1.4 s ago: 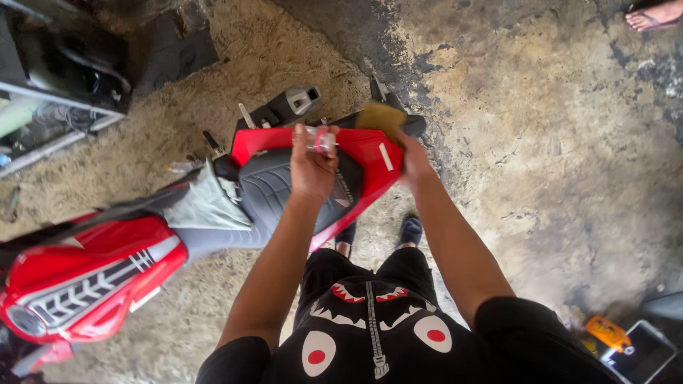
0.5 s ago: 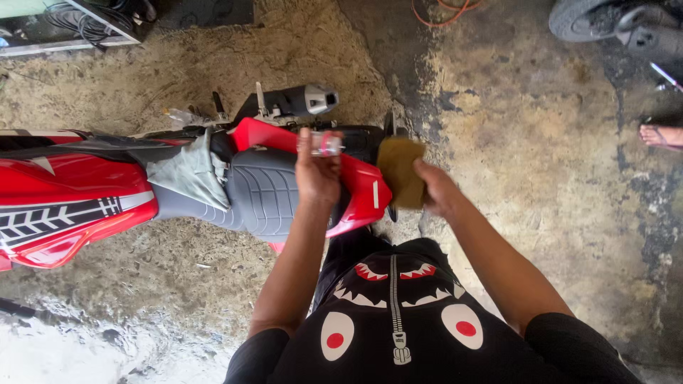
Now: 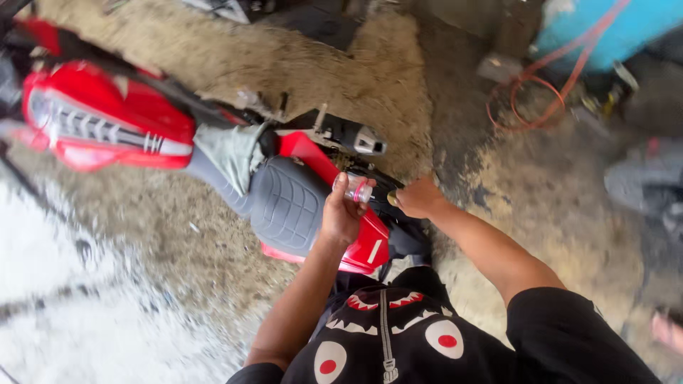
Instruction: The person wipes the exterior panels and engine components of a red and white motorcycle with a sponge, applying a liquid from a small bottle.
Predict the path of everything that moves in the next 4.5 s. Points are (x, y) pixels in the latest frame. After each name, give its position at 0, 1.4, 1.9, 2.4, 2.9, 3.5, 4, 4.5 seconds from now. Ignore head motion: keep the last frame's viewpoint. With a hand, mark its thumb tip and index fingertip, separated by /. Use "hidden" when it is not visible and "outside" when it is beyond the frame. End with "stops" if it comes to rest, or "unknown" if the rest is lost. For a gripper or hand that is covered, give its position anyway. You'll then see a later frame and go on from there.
yellow-brown sponge: (394, 197) (395, 251) (411, 295) (334, 200) (324, 159) (374, 149) (297, 134) (289, 136)
small clear bottle with pink ring: (357, 191) (371, 314) (378, 302) (365, 260) (369, 271) (327, 199) (313, 156) (333, 229)
left hand: (340, 175)/(358, 178) (347, 321)/(361, 302) (354, 311)/(369, 290) (352, 273)/(351, 257) (356, 289)/(358, 276) (326, 188)/(327, 191) (315, 140)/(312, 151) (321, 247)/(321, 236)
right hand: (399, 203)/(409, 201) (403, 262)/(384, 257) (410, 294)/(405, 290) (342, 195)/(331, 171) (330, 159)/(321, 160) (376, 139)/(361, 140) (310, 129)/(294, 126) (297, 134)/(295, 137)

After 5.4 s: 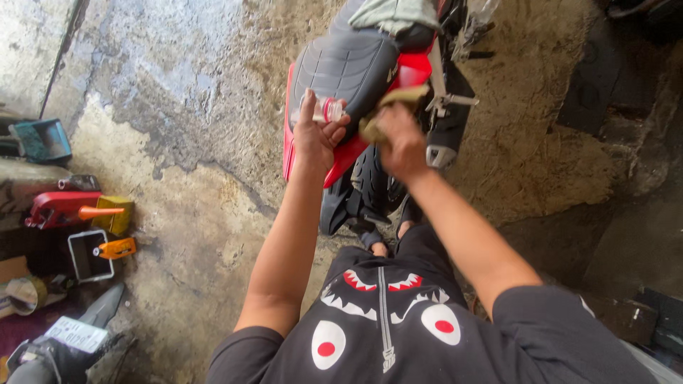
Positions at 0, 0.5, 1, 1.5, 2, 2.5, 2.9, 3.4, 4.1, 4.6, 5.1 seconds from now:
yellow-brown sponge: (388, 110) (372, 154) (393, 133) (410, 89) (413, 47) (408, 38) (441, 51) (450, 20) (442, 16) (466, 38) outside
small clear bottle with pink ring: (327, 110) (327, 111) (325, 113) (354, 64) (335, 49) (342, 44) (345, 50) (345, 42) outside outside outside
left hand: (308, 91)/(328, 97) (308, 92)/(330, 99) (308, 95)/(330, 102) (335, 43)/(351, 51) (314, 40)/(331, 34) (323, 33)/(338, 28) (328, 40)/(343, 34) (327, 31)/(344, 29) outside outside outside
right hand: (381, 132)/(375, 120) (381, 147)/(372, 133) (396, 133)/(381, 121) (407, 115)/(417, 89) (423, 60)/(416, 57) (411, 54)/(407, 55) (434, 54)/(416, 55) (440, 32)/(424, 28) (440, 22)/(434, 34) (480, 19)/(462, 32) outside

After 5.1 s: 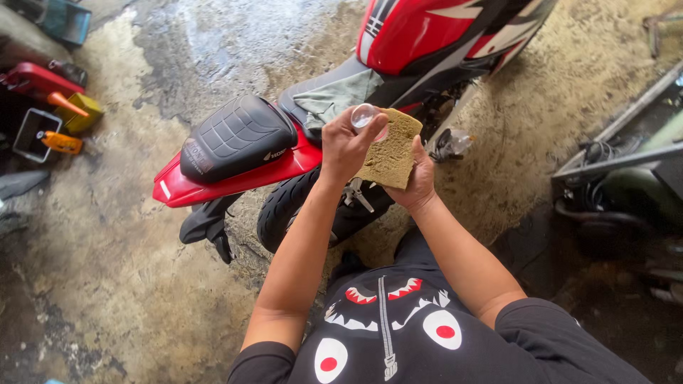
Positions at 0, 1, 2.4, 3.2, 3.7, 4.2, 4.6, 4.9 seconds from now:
yellow-brown sponge: (390, 149) (449, 115) (442, 70) outside outside (529, 10) (446, 68) (372, 130)
small clear bottle with pink ring: (368, 121) (447, 72) (401, 108) (496, 24) (516, 23) (453, 78) (400, 120) (390, 134)
left hand: (384, 117)/(381, 114) (457, 62)/(451, 70) (384, 106)/(404, 96) (477, 19)/(498, 13) (495, 17)/(516, 10) (434, 76)/(453, 65) (384, 122)/(397, 107) (376, 142)/(387, 121)
right hand: (421, 135)/(390, 126) (470, 92)/(441, 101) (429, 82)/(442, 70) (523, 4)/outside (542, 6)/outside (515, 38)/(519, 16) (448, 85)/(438, 76) (384, 153)/(372, 140)

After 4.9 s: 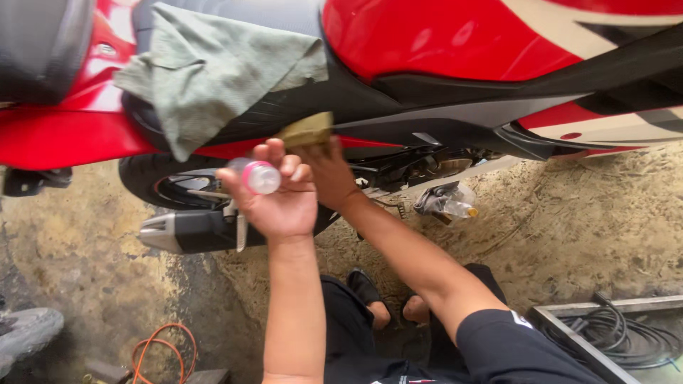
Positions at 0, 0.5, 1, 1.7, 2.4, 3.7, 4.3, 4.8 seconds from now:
yellow-brown sponge: (305, 131) (329, 124) (315, 152) (308, 162) (429, 159) (393, 200) (405, 191) (442, 196)
small clear bottle with pink ring: (255, 175) (300, 198) (277, 228) (261, 225) (315, 212) (320, 204) (296, 210) (345, 213)
left hand: (218, 174)/(261, 149) (271, 199)/(304, 183) (250, 231)/(279, 217) (237, 229)/(259, 212) (291, 210)/(321, 199) (295, 200)/(324, 190) (274, 208)/(300, 199) (323, 205)/(352, 203)
right hand: (303, 176)/(292, 146) (330, 164)/(317, 144) (318, 178)/(307, 163) (324, 185)/(300, 175) (414, 177)/(410, 164) (390, 218)/(388, 201) (394, 213)/(400, 199) (461, 205)/(451, 196)

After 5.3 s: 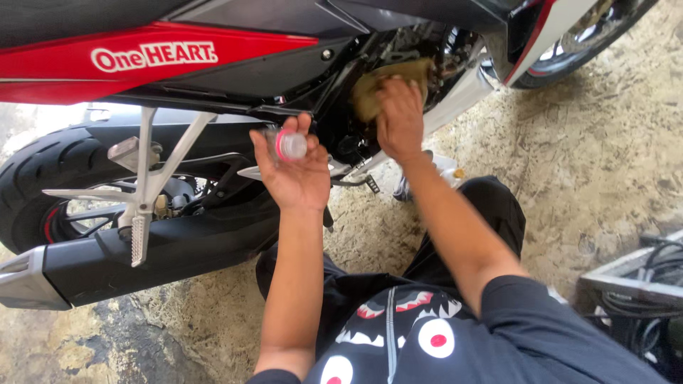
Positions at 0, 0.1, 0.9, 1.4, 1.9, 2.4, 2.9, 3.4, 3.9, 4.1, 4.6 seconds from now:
yellow-brown sponge: (386, 85) (405, 73) (430, 75) (434, 93) (439, 60) (399, 65) (472, 66) (439, 85) (375, 142) (397, 134) outside
small clear bottle with pink ring: (287, 145) (284, 154) (335, 140) (352, 134) (354, 131) (350, 131) (356, 133) (345, 127) (321, 131) (315, 132) (347, 121)
left hand: (250, 134)/(291, 122) (248, 143)/(288, 132) (303, 126)/(344, 123) (322, 118)/(361, 118) (326, 115)/(364, 114) (323, 115)/(361, 114) (326, 113)/(362, 113) (316, 114)/(353, 111) (291, 119)/(328, 115) (287, 120)/(325, 117) (319, 105)/(355, 105)
right hand: (383, 107)/(378, 90) (398, 89)/(404, 68) (420, 92)/(438, 78) (444, 109)/(446, 96) (430, 84)/(437, 58) (401, 94)/(402, 81) (447, 91)/(455, 75) (437, 100)/(441, 89) (387, 132)/(384, 124) (400, 128)/(394, 127) (509, 34)/(524, 4)

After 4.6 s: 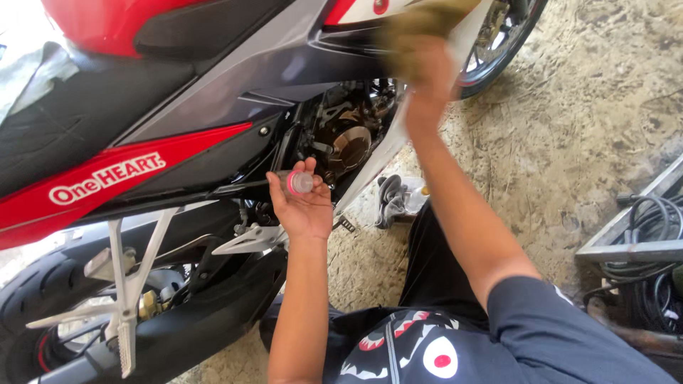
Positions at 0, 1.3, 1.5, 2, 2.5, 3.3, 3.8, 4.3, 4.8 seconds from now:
yellow-brown sponge: (425, 30) (432, 80) (450, 105) (458, 83) (493, 22) (434, 106) (428, 101) (394, 130) (374, 196)
small clear bottle with pink ring: (296, 182) (339, 162) (347, 156) (354, 158) (373, 152) (354, 168) (356, 179) (342, 169) (314, 182)
left hand: (266, 176)/(299, 167) (312, 153)/(344, 149) (320, 144)/(352, 140) (328, 141)/(358, 138) (348, 141)/(375, 140) (331, 160)/(358, 155) (330, 168)/(356, 165) (316, 160)/(344, 155) (290, 176)/(318, 167)
right hand: (410, 76)/(411, 53) (426, 106)/(431, 91) (467, 109)/(470, 101) (453, 80)/(455, 75) (493, 32)/(477, 25) (423, 111)/(423, 114) (416, 104)/(418, 109) (400, 145)/(405, 134) (372, 190)/(371, 189)

